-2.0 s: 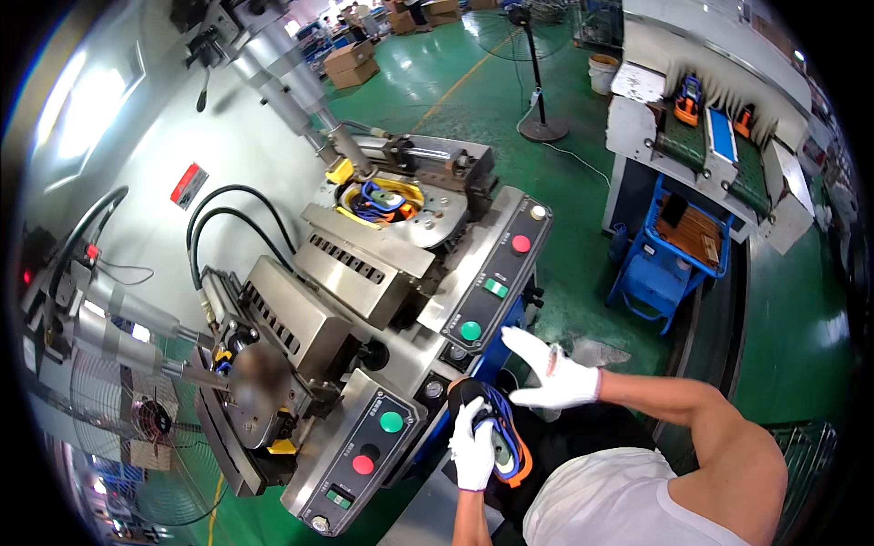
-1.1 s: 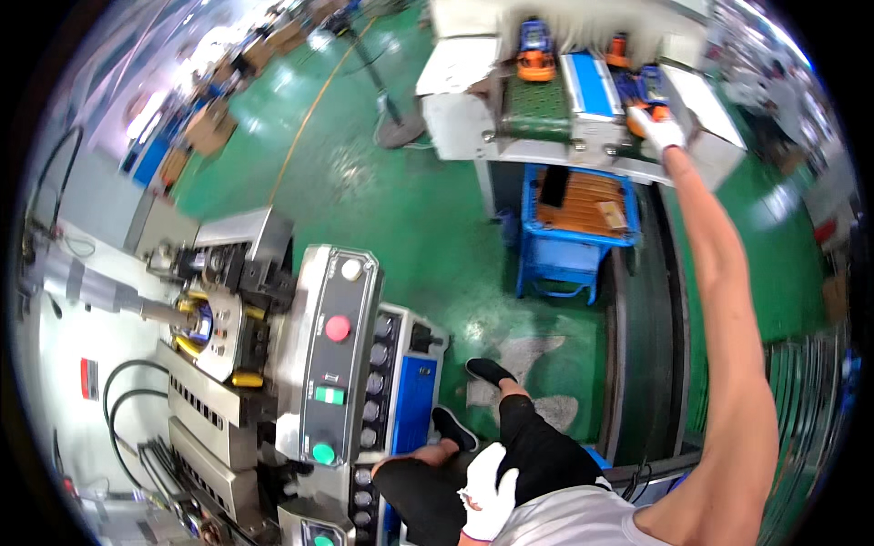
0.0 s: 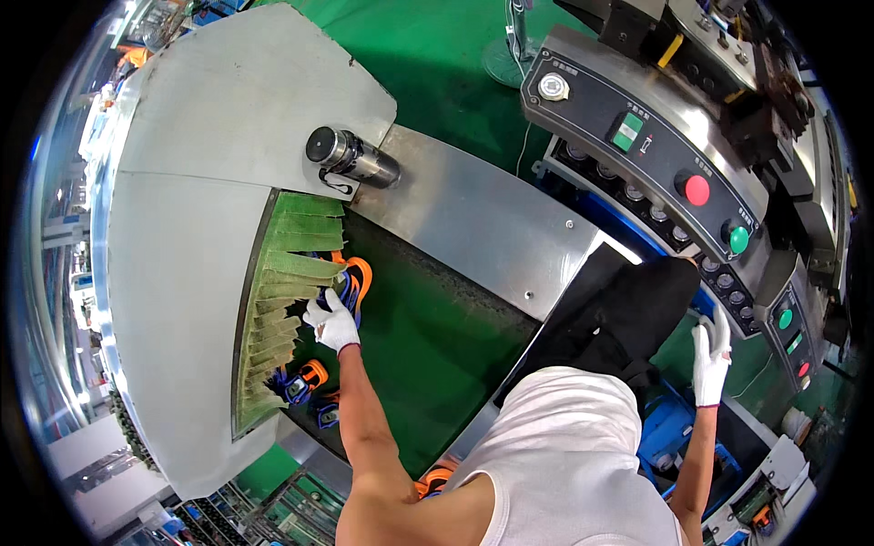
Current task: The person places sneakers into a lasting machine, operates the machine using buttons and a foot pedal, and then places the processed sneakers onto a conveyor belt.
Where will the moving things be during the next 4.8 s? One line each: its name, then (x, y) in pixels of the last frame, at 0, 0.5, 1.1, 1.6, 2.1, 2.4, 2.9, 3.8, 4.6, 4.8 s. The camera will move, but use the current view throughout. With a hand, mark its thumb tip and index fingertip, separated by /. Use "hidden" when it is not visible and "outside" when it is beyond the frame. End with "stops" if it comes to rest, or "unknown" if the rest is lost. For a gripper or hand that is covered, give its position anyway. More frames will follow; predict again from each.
blue, black and orange sneaker: (716, 2) (716, 2) (716, 2) (690, 14) (549, 143) (471, 215) (474, 200) (764, 384) (760, 498) (748, 520)
blue, black and orange sneaker: (350, 291) (542, 261) (730, 355) (735, 339) (779, 147) (694, 29) (684, 41) (758, 72) hidden hidden
left hand: (328, 292)/(312, 301) (542, 287)/(548, 276) (689, 53)/(677, 14) outside (460, 185)/(430, 143) (455, 252)/(437, 231) (470, 242)/(442, 213) (634, 287)/(637, 276) (685, 429)/(706, 428) (666, 389)/(684, 379)
right hand: (702, 331)/(718, 308) (535, 307)/(549, 266) (700, 399)/(706, 351) (707, 387)/(716, 340) (767, 182)/(766, 162) (692, 19)/(693, 22) (674, 30)/(683, 34) (627, 376)/(676, 321) (767, 489)/(752, 503) (761, 509)/(747, 515)

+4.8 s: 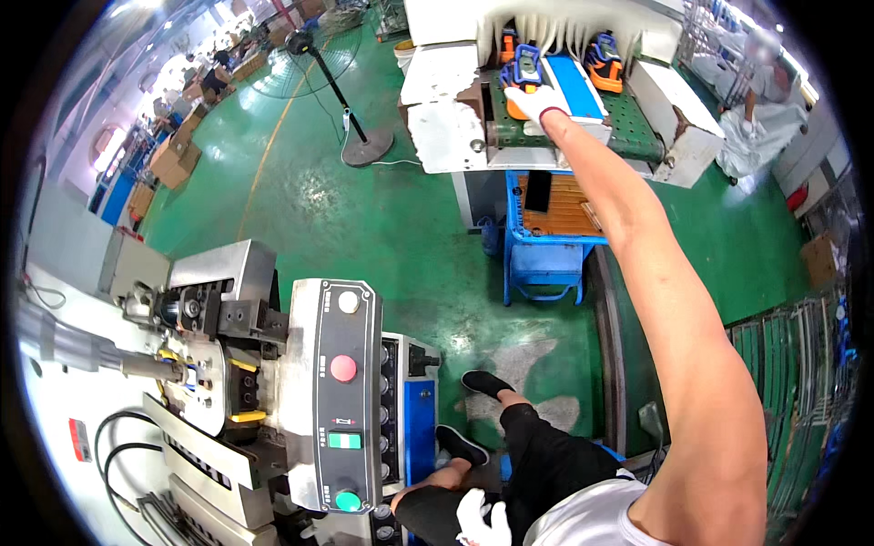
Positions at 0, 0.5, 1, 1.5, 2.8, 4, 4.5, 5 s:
blue, black and orange sneaker: (523, 78) (517, 75) (512, 73) stops
blue, black and orange sneaker: (188, 373) hidden hidden hidden (221, 389) outside outside (445, 542)
blue, black and orange sneaker: hidden outside outside outside (490, 417) (215, 374) (207, 387) (207, 387)
left hand: (498, 503)/(478, 492) outside outside outside (201, 378)/(187, 375) outside outside (439, 537)/(427, 526)
right hand: (504, 90)/(524, 95) (463, 402)/(453, 377) (409, 481)/(379, 471) outside (512, 431)/(502, 407) (215, 383)/(215, 361) (299, 509)/(263, 475) (483, 534)/(439, 490)

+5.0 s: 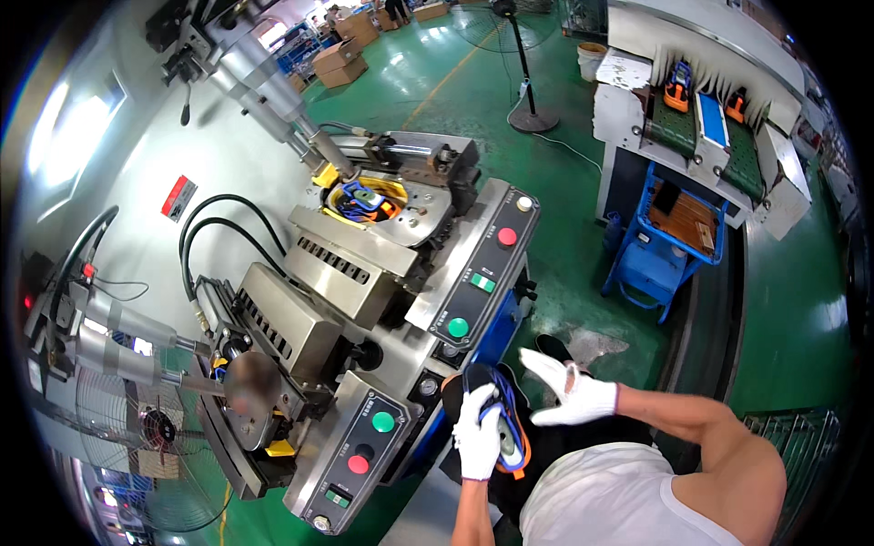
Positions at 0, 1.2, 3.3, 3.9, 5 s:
blue, black and orange sneaker: (221, 369) hidden (271, 392) (347, 545) outside
blue, black and orange sneaker: (497, 416) hidden hidden hidden (730, 112)
blue, black and orange sneaker: hidden hidden (519, 408) (322, 398) (254, 402)
left hand: (495, 409)/(492, 391) (496, 459)/(489, 453) (271, 375)/(248, 388) outside outside

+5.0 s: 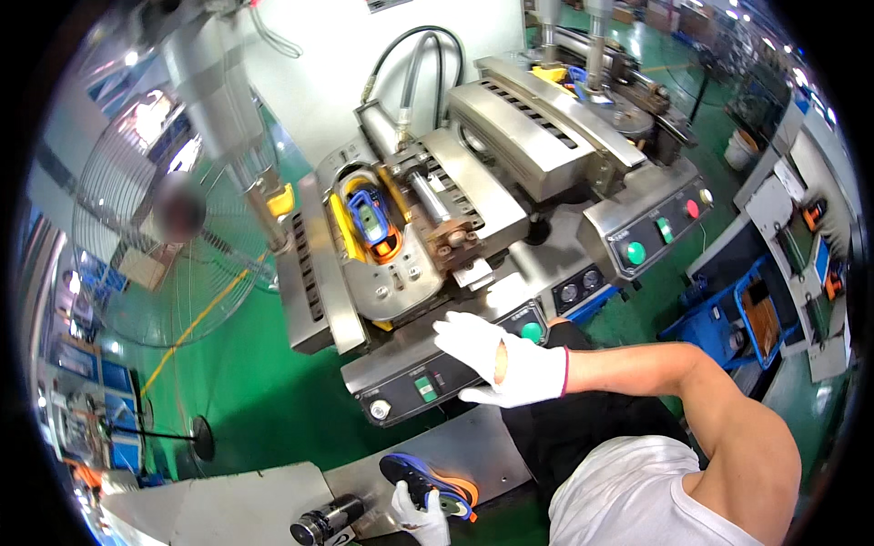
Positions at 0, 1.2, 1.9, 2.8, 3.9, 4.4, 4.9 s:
blue, black and orange sneaker: (430, 487) (798, 231) (808, 212) stops
blue, black and orange sneaker: (579, 82) (579, 82) (579, 82) (579, 82) (579, 82) (548, 130) (599, 119)
blue, black and orange sneaker: hidden hidden hidden hidden (698, 331) (690, 304) (695, 268)
left hand: (433, 495)/(403, 486) (700, 374)/(715, 345) (531, 402)/(518, 393) outside (632, 174)/(613, 134) (538, 104)/(531, 99) (593, 119)/(567, 99)
right hand: (464, 394)/(443, 338) (792, 226)/(802, 241) (664, 319)/(675, 300) (545, 439)/(520, 409) (700, 357)/(689, 350) (698, 335)/(684, 321) (700, 301)/(691, 288)

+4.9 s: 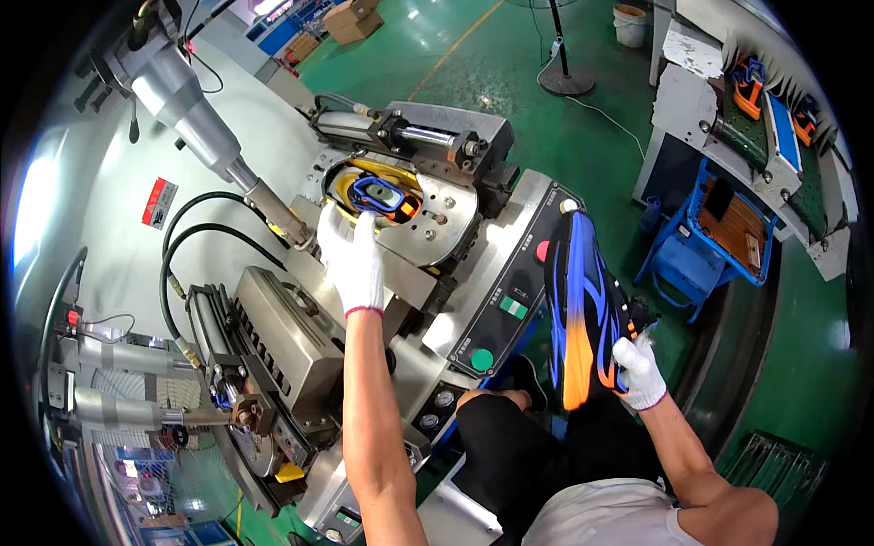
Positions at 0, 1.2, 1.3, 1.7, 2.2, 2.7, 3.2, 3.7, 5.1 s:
blue, black and orange sneaker: (380, 197) (500, 457) (502, 479) (511, 467) (506, 481) (609, 418) (821, 197) hidden hidden
blue, black and orange sneaker: (590, 311) (449, 196) (370, 191) (380, 197) (329, 186) stops
left hand: (366, 212)/(334, 203) (486, 466)/(497, 453) (500, 483)/(503, 465) (528, 490)/(523, 467) (496, 478)/(504, 465) (599, 416)/(614, 393) (694, 436)/(716, 417) (516, 489)/(509, 485) (413, 534)/(384, 525)
right hand: (613, 345)/(603, 319) (489, 207)/(516, 186) (389, 191)/(420, 169) (383, 203)/(388, 186) (436, 391)/(423, 345) (604, 482)/(636, 408) (819, 205)/(824, 204) unknown

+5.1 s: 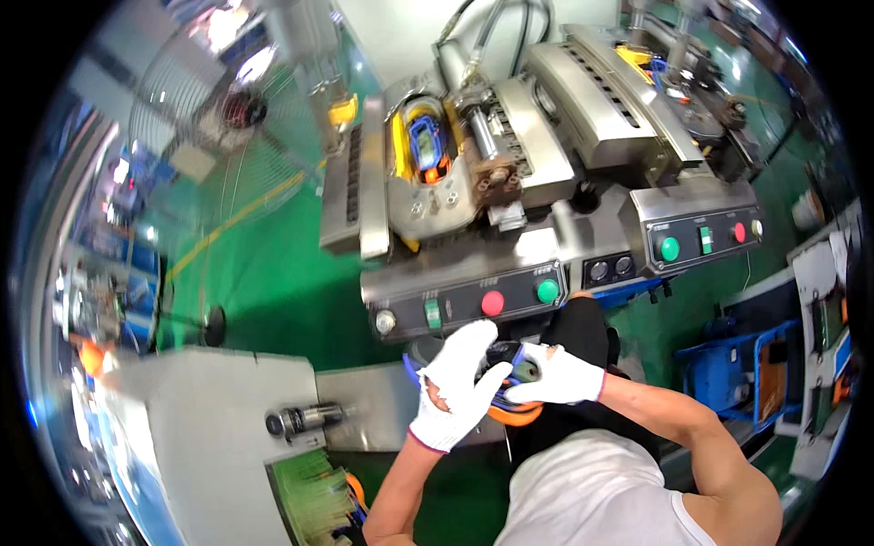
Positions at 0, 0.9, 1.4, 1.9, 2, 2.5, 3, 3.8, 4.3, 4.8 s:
blue, black and orange sneaker: (427, 145) (409, 129) (384, 418) (394, 417) (392, 418) (405, 423) (705, 381) (842, 304) hidden hidden
blue, black and orange sneaker: (485, 382) (617, 326) (428, 151) (447, 149) (429, 148) (427, 144) hidden hidden hidden hidden
left hand: (494, 363)/(481, 330) (385, 124)/(356, 115) (384, 425)/(362, 419) (410, 431)/(394, 425) (405, 427)/(389, 421) (398, 410)/(397, 409) (686, 356)/(691, 352) (601, 387)/(604, 370) outside outside
right hand: (510, 401)/(517, 371) (626, 372)/(619, 338) (443, 142)/(448, 128) (434, 144)/(444, 141) (415, 153)/(431, 147) (529, 317)/(522, 279) (642, 419)/(682, 363) (835, 306)/(833, 317) (658, 339)/(668, 316) (630, 289)/(628, 263)

